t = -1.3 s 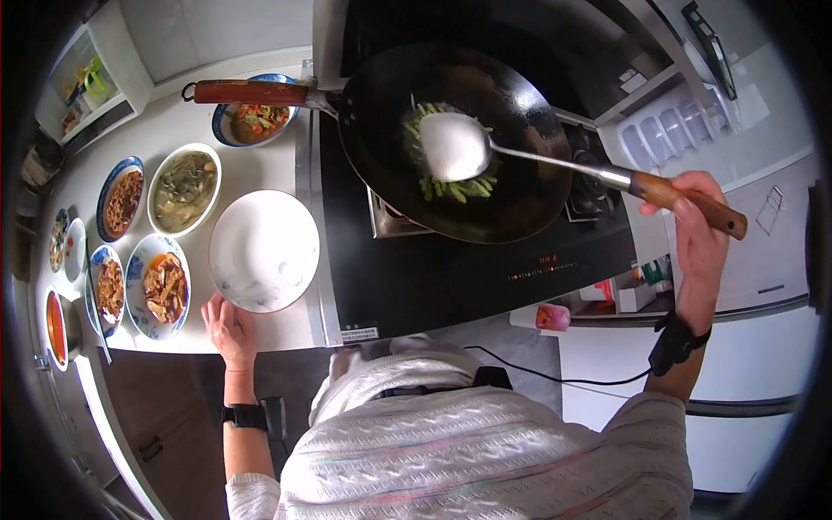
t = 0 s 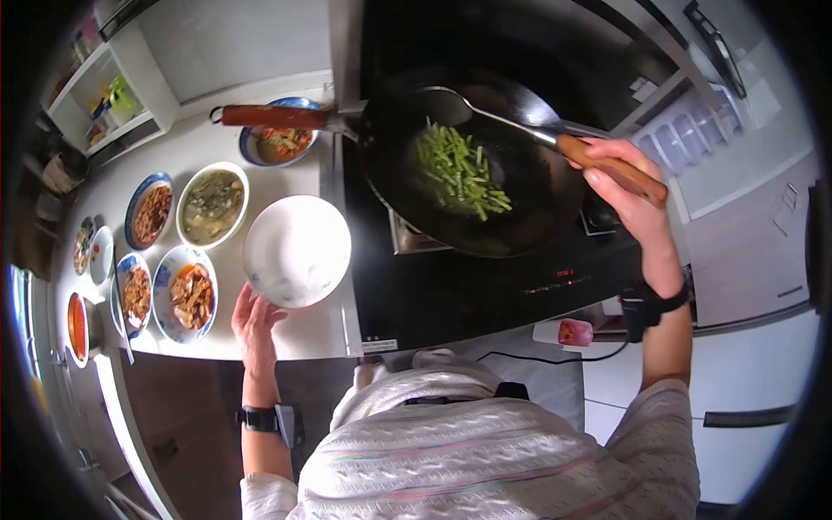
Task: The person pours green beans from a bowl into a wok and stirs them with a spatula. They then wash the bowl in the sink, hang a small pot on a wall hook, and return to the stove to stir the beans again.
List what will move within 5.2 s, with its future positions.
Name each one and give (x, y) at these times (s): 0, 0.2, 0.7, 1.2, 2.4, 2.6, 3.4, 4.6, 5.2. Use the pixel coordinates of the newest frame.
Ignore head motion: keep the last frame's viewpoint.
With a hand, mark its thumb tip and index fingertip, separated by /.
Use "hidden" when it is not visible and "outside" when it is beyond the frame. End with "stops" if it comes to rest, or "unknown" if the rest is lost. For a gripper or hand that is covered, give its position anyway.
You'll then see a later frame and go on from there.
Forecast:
metal spatula with wooden handle: (539, 135) (541, 154) (554, 196) (584, 200) (576, 168) (584, 164) (562, 159) (570, 185) (602, 188)
left hand: (261, 295)/(256, 278) (254, 300)/(248, 286) (271, 314)/(262, 298) (270, 314)/(264, 299) (267, 314)/(265, 302) stops
right hand: (592, 176)/(590, 156) (619, 203)/(614, 177) (639, 238)/(638, 222) (662, 247)/(663, 228) (638, 201)/(639, 188) (652, 208)/(653, 195) (628, 206)/(631, 189) (646, 221)/(640, 209) (676, 226)/(671, 213)

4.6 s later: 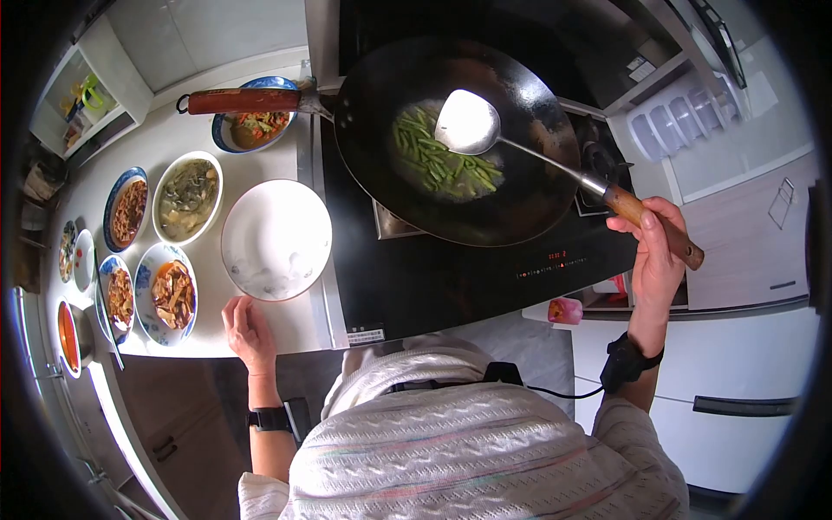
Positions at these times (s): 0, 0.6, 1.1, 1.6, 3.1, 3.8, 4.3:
metal spatula with wooden handle: (569, 170) (604, 174) (617, 186) (616, 180) (599, 169) (620, 155) (576, 163)
right hand: (651, 214)/(645, 200) (683, 222)/(677, 207) (701, 225)/(696, 211) (695, 219)/(690, 207) (677, 196)/(670, 184) (707, 140)/(692, 139) (659, 166)/(645, 164)

